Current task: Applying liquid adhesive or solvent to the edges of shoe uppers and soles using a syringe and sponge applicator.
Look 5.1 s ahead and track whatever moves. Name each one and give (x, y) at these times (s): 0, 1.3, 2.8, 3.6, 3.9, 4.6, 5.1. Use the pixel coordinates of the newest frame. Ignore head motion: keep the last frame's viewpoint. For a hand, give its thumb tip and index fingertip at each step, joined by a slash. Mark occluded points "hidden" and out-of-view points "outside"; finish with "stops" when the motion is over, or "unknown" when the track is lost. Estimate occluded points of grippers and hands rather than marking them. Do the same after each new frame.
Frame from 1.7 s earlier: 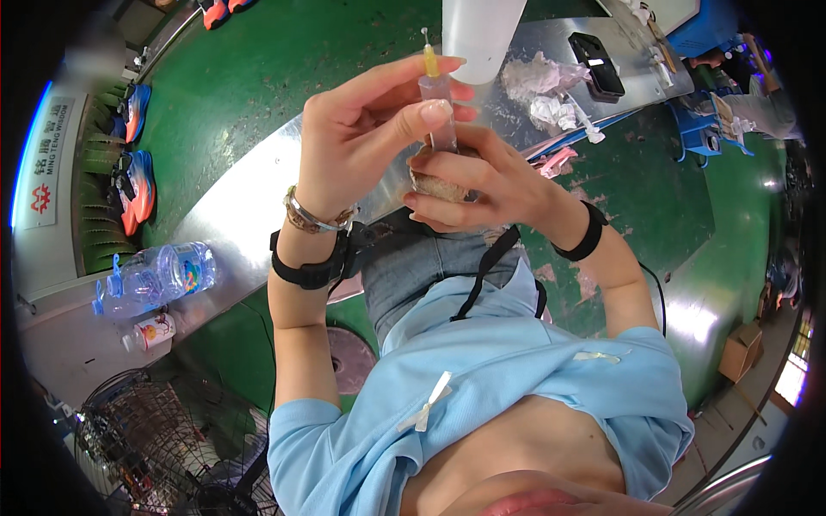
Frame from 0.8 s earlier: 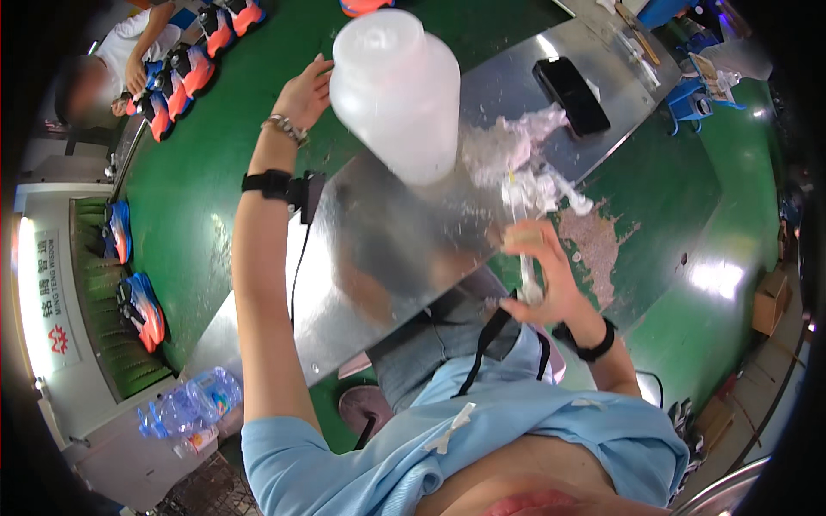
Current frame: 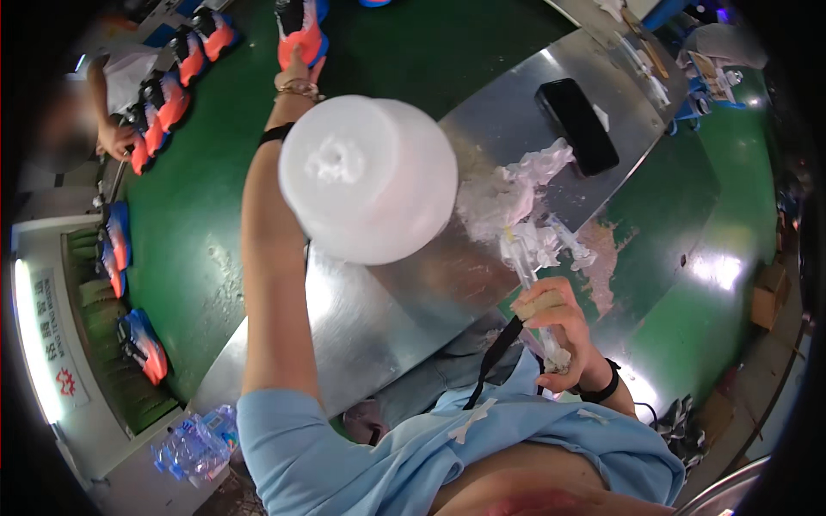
clear syringe with yellow tip and tan sponge: (538, 310) (570, 293) (452, 452) (413, 404) (428, 403) (457, 394) (427, 384)
orange, blue and black sneaker: (301, 31) (279, 122) (310, 508) (307, 431) (310, 418) (329, 372) (334, 364)
left hand: (290, 39)/(298, 52) (273, 188)/(291, 174) (333, 441)/(294, 389) (244, 380)/(227, 333) (239, 365)/(224, 330) (225, 357)/(229, 341) (286, 408)/(291, 401)
right hand: (538, 376)/(532, 325) (567, 359)/(552, 301) outside (490, 436)/(461, 428) (501, 424)/(480, 426) (526, 406)/(497, 416) (459, 392)/(445, 397)

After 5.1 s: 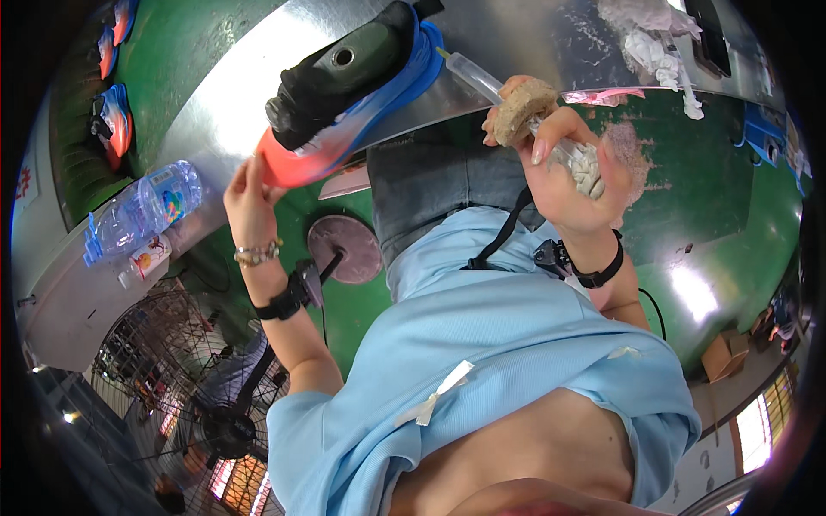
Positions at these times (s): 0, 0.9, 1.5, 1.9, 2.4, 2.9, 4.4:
clear syringe with yellow tip and tan sponge: (519, 111) (527, 188) (638, 212) (650, 196) (637, 161) (614, 148) (602, 87)
orange, blue and black sneaker: (351, 97) (399, 118) (424, 72) (428, 58) outside outside (135, 104)
left hand: (255, 157)/(265, 155) (421, 209)/(437, 159) (495, 117)/(521, 74) (523, 85)/(540, 49) (524, 12)/(533, 5) outside/(539, 1) (273, 454)/(255, 447)
right hand: (556, 146)/(542, 137) (645, 237)/(559, 236) (728, 357)/(666, 326) (708, 363)/(653, 310) (678, 334)/(618, 255) (644, 302)/(589, 228) (603, 101)/(581, 73)

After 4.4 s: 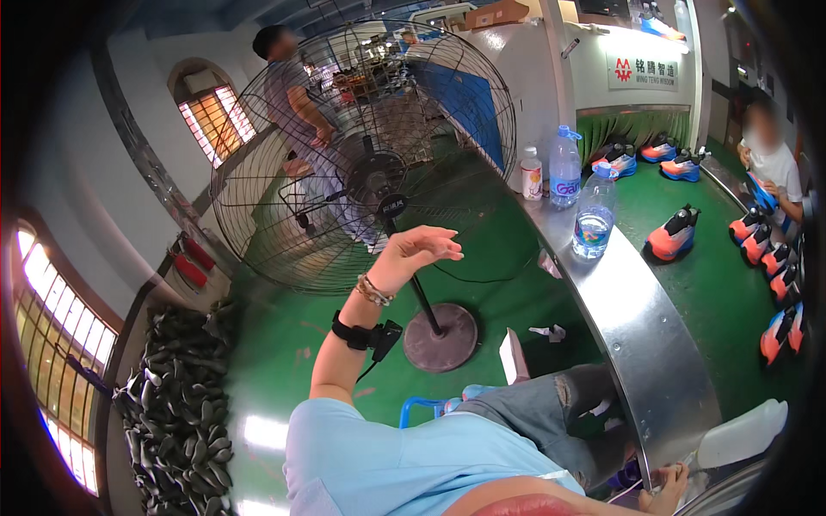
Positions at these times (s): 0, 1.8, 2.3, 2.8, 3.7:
left hand: (442, 250)/(453, 235) (183, 323)/(184, 339) (261, 222)/(303, 225) (320, 200)/(379, 210) unknown

